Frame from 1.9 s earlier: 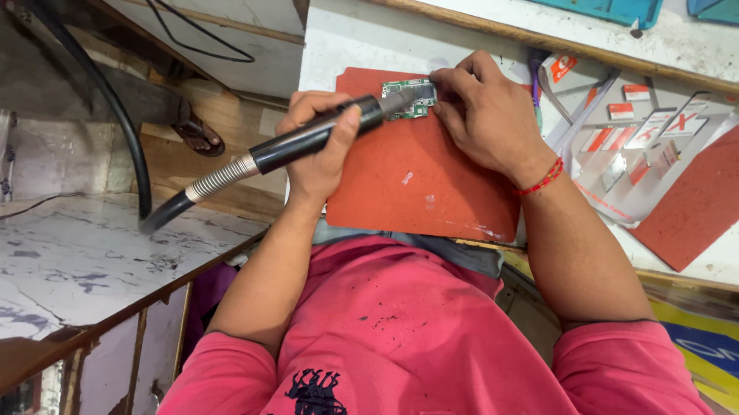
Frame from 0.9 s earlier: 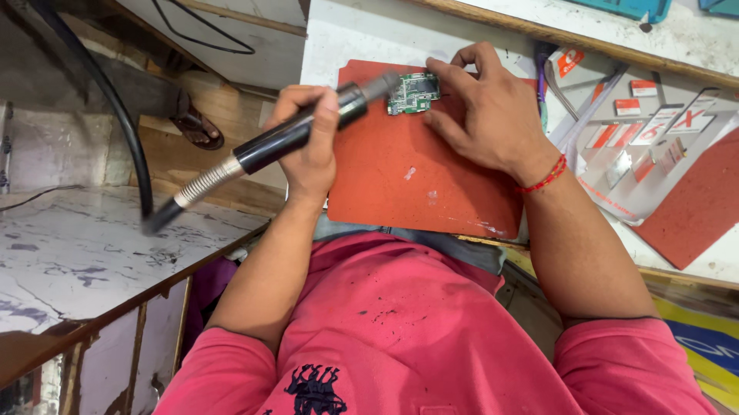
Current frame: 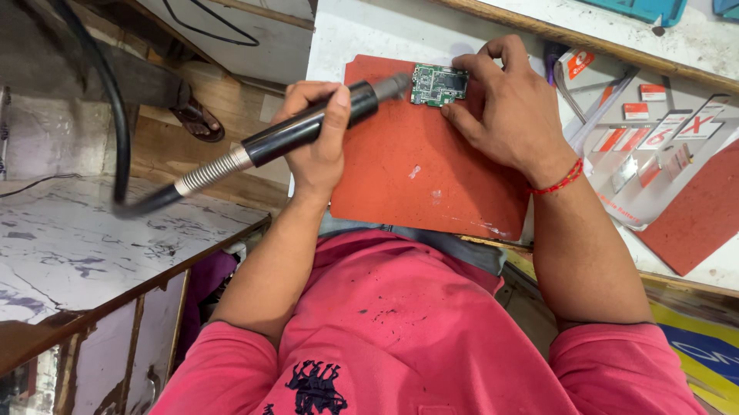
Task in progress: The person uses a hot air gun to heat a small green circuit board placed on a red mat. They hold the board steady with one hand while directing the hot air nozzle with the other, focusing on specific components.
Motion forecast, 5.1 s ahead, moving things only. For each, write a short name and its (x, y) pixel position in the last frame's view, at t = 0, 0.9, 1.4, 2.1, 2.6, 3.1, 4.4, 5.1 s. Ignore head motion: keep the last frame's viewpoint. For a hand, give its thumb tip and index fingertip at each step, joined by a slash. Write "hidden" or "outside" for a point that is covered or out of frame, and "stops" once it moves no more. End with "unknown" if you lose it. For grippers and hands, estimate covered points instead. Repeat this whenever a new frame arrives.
black hot air gun: (304, 127) (309, 124) (314, 128) (318, 133) (317, 129) (320, 126) (324, 129) (325, 132)
left hand: (343, 95)/(340, 93) (352, 94)/(345, 90) (359, 103)/(351, 96) (366, 112)/(359, 100) (364, 106)/(356, 99) (368, 104)/(356, 91) (376, 108)/(362, 97) (376, 115)/(364, 102)
right hand: (449, 108)/(459, 67) (451, 109)/(451, 66) (451, 108)/(454, 64) (460, 97)/(460, 64) stops

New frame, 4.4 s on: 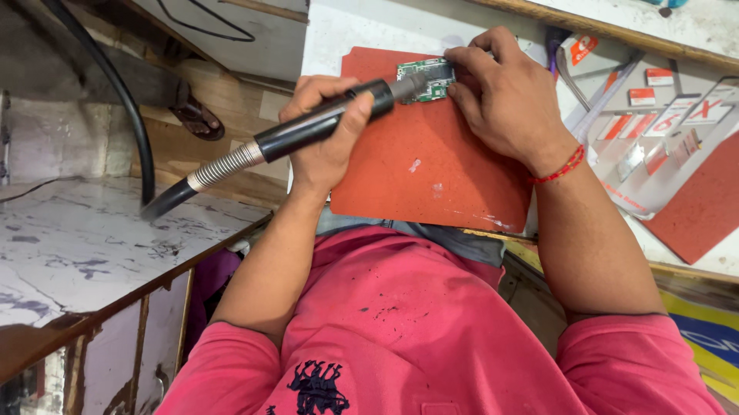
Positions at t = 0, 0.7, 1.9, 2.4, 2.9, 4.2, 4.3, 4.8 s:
left hand: (369, 100)/(355, 90) (369, 108)/(357, 95) (379, 111)/(362, 93) (381, 115)/(366, 99) (378, 109)/(363, 95) (353, 90)/(343, 84) (372, 109)/(360, 97) (358, 107)/(350, 95)

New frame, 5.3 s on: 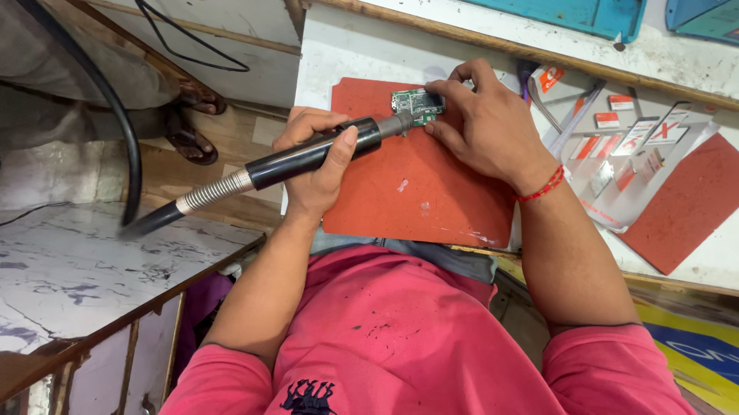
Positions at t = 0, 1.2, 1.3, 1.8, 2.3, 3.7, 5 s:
left hand: (353, 135)/(343, 126) (345, 123)/(334, 117) (346, 123)/(335, 116) (350, 126)/(339, 118) (347, 121)/(334, 113) (355, 128)/(346, 119) (368, 136)/(357, 126)

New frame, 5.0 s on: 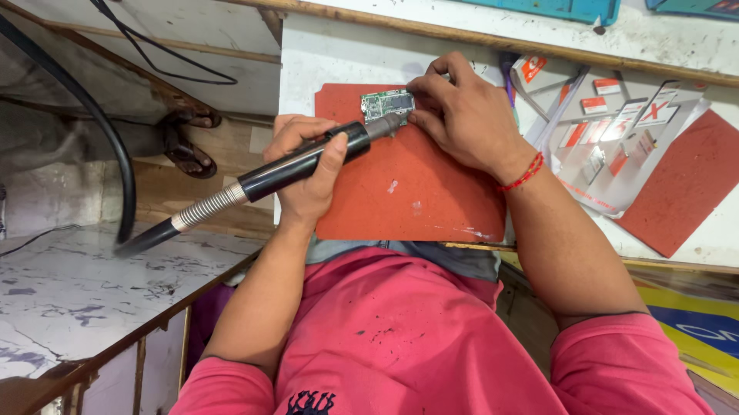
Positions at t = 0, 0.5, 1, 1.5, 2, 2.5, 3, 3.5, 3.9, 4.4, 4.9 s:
black hot air gun: (299, 165) (292, 159) (287, 157) (284, 154) (293, 160) (291, 159) (294, 163) (286, 163) (293, 159) stops
left hand: (347, 138)/(337, 129) (331, 131)/(322, 125) (327, 128)/(318, 118) (322, 122)/(312, 115) (336, 135)/(325, 127) (335, 135)/(325, 125) (343, 137)/(332, 130) (330, 135)/(321, 123) (338, 135)/(326, 125) (339, 138)/(330, 129) (343, 138)/(330, 126)

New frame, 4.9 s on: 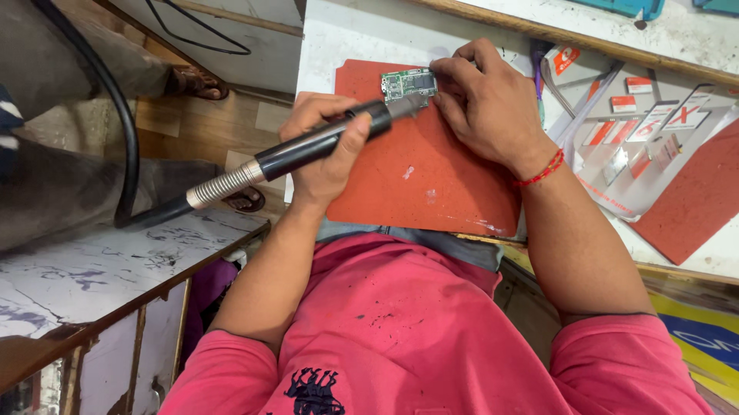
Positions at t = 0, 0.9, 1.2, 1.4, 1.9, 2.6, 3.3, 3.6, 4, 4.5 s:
black hot air gun: (318, 143) (320, 142) (306, 135) (311, 138) (308, 136) (301, 135) (306, 135) (313, 142) (308, 135) (320, 138)
left hand: (366, 121)/(352, 108) (370, 122)/(355, 106) (346, 103)/(335, 95) (357, 114)/(345, 105) (353, 108)/(340, 99) (340, 100)/(330, 94) (351, 110)/(340, 103) (361, 122)/(348, 109) (352, 107)/(340, 101) (370, 121)/(354, 99)

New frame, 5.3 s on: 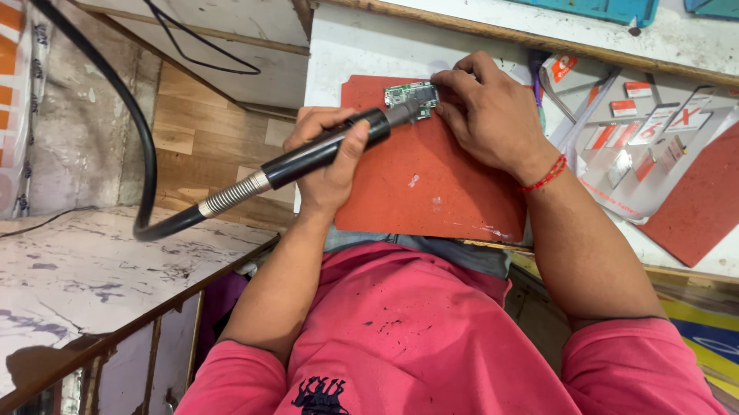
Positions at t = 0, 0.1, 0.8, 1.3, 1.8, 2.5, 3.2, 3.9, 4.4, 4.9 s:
black hot air gun: (321, 152) (305, 148) (320, 155) (323, 156) (320, 150) (326, 153) (321, 150) (322, 154) (318, 151) (311, 145)
left hand: (357, 123)/(346, 115) (339, 117)/(337, 114) (364, 133)/(354, 123) (367, 134)/(353, 122) (364, 128)/(351, 116) (373, 134)/(357, 117) (368, 128)/(351, 116) (372, 137)/(360, 125) (363, 127)/(348, 119) (354, 119)/(341, 111)

